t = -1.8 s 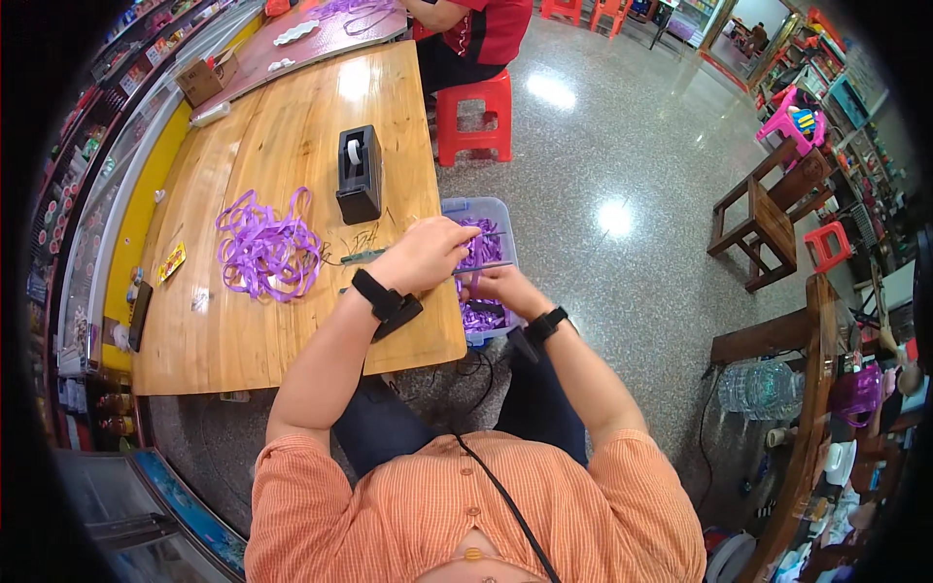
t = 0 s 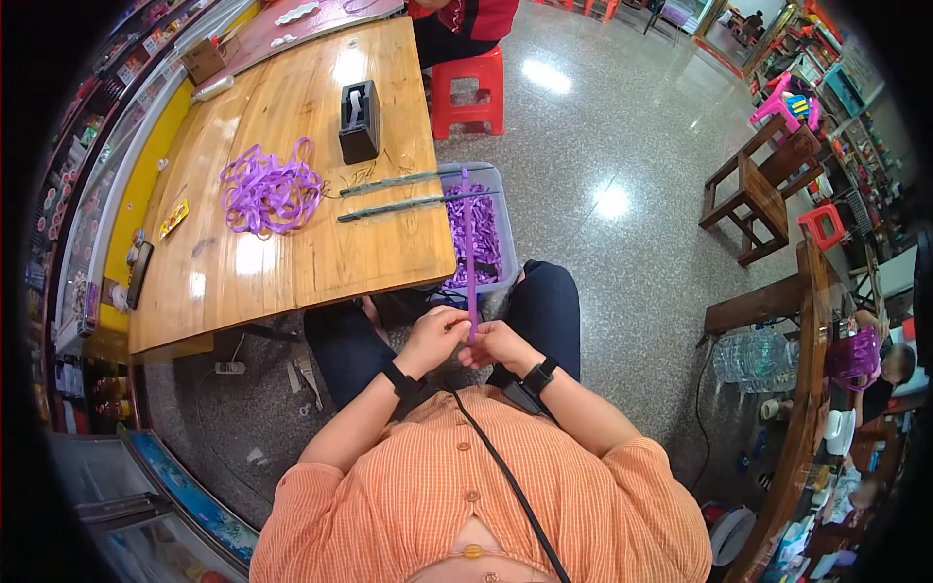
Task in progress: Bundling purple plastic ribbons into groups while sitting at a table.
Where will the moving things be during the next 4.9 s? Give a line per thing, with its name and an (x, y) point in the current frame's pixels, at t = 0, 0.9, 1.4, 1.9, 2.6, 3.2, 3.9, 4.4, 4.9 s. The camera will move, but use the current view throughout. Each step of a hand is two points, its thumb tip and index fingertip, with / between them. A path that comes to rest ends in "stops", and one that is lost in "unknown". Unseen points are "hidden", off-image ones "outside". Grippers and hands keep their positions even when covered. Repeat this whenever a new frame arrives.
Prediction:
purple plastic ribbon: (471, 262) (470, 259) (482, 280) (488, 257) (460, 172) (471, 220) (476, 228) (476, 233) (469, 165)
left hand: (466, 324)/(466, 317) (483, 331)/(477, 331) (494, 381)/(500, 370) (492, 326)/(502, 307) (466, 168)/(464, 165) (464, 179)/(461, 179) (466, 177)/(462, 182) (465, 177)/(461, 182) (455, 156)/(456, 161)
right hand: (463, 329)/(462, 345) (467, 247)/(460, 261) (466, 222)/(462, 229) (493, 246)/(476, 235) (461, 161)/(461, 161) (475, 253)/(471, 264) (482, 273)/(481, 270) (499, 296)/(481, 294) (466, 143)/(464, 129)

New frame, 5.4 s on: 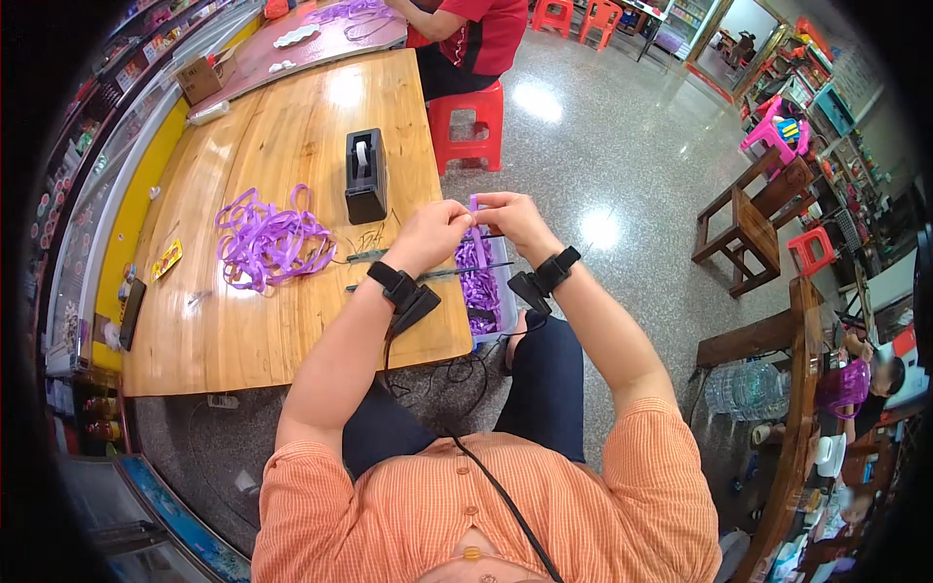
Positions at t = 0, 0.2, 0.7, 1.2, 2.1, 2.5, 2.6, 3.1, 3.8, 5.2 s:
purple plastic ribbon: (477, 236) (477, 235) (480, 252) (479, 256) (479, 256) (480, 254) (478, 254) (474, 252) (492, 258) (482, 253)
piece of clear tape: hidden hidden hidden hidden hidden hidden hidden hidden (368, 165) (479, 237)
left hand: (468, 218)/(464, 221) (468, 218)/(466, 221) (477, 233)/(474, 235) (475, 236)/(471, 237) (474, 234)/(469, 235) (473, 255)/(467, 275) (477, 260)/(472, 280) (480, 267)/(481, 282) (495, 272)/(494, 290) (488, 275)/(485, 288)
right hand: (471, 215)/(471, 201) (472, 212)/(473, 197) (483, 232)/(475, 230) (480, 272)/(467, 261) (482, 279)/(475, 285) (485, 276)/(476, 283) (484, 277)/(475, 283) (461, 210)/(461, 222) (370, 167)/(379, 173) (481, 235)/(487, 241)

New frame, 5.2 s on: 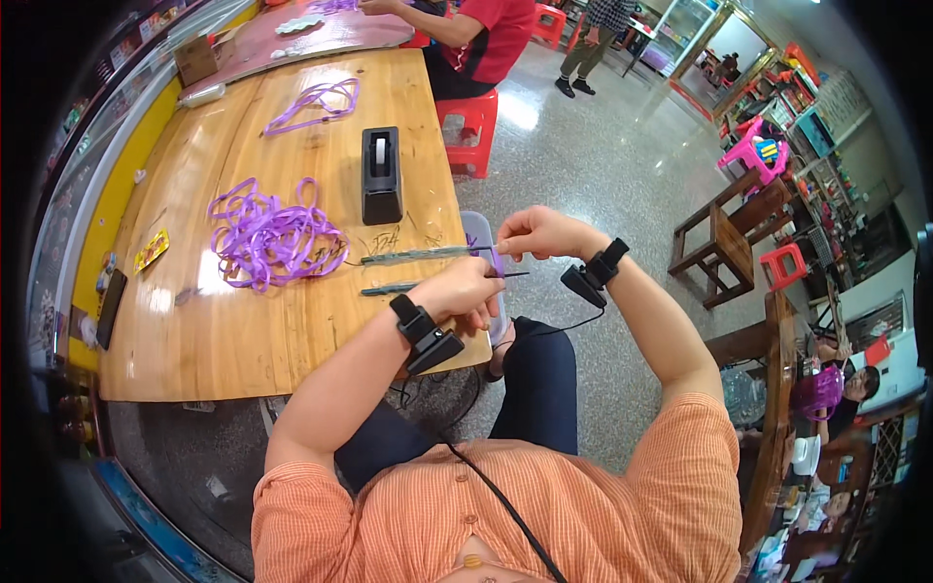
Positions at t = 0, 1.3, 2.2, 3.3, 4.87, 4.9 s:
left hand: (502, 285)/(498, 297) (501, 285)/(494, 297) (497, 285)/(493, 298) (489, 268)/(488, 267) (320, 227)/(303, 229) (314, 231)/(297, 234)
right hand: (499, 245)/(503, 251) (498, 264)/(487, 265) (498, 264)/(489, 266) (510, 239)/(490, 259) (530, 281)/(521, 276) (532, 282)/(523, 277)

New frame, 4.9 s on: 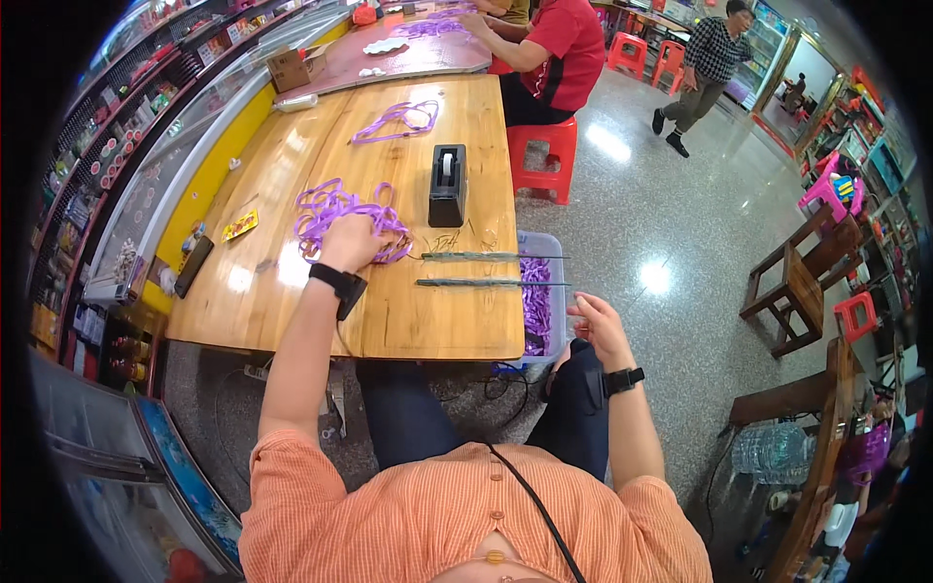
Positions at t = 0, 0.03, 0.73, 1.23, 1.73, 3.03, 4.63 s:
purple plastic ribbon: hidden hidden (533, 281) (569, 300) (589, 294) (588, 309) (535, 343)
left hand: (394, 223)/(380, 224) (389, 226)/(375, 227) (487, 279)/(480, 289) (589, 278)/(578, 287) (598, 282)/(593, 292) (581, 301)/(584, 297) (542, 261)/(546, 254)
right hand: (583, 298)/(577, 293) (584, 299)/(578, 294) (575, 281)/(562, 269) (586, 291)/(588, 262) (597, 299)/(601, 276) (609, 285)/(604, 275) (527, 393)/(520, 399)

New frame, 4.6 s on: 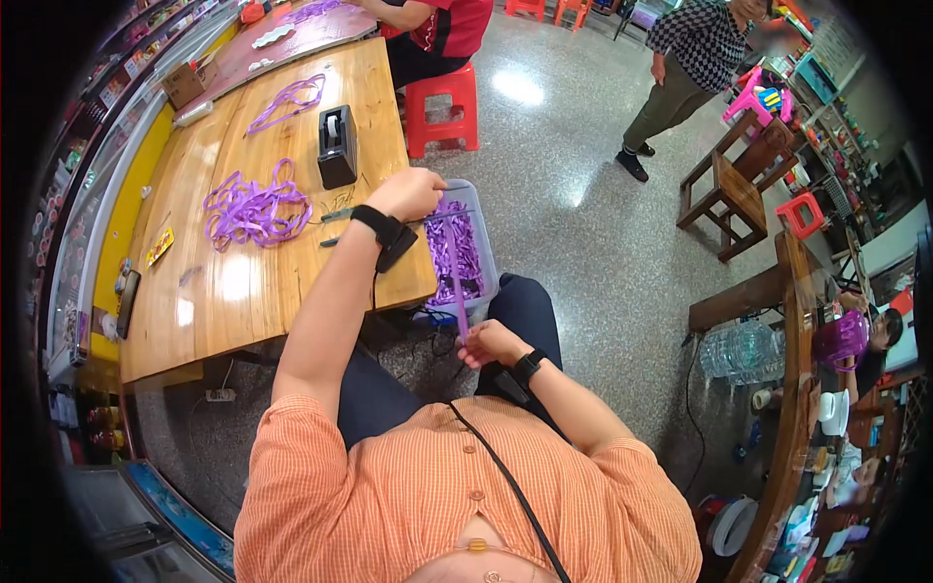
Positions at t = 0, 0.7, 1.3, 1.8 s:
left hand: (441, 195)/(445, 188) (461, 341)/(460, 334) (450, 333)/(456, 328) (469, 338)/(466, 343)
right hand: (464, 334)/(459, 343) (468, 359)/(459, 367) (461, 352)/(462, 361) (472, 348)/(465, 354)

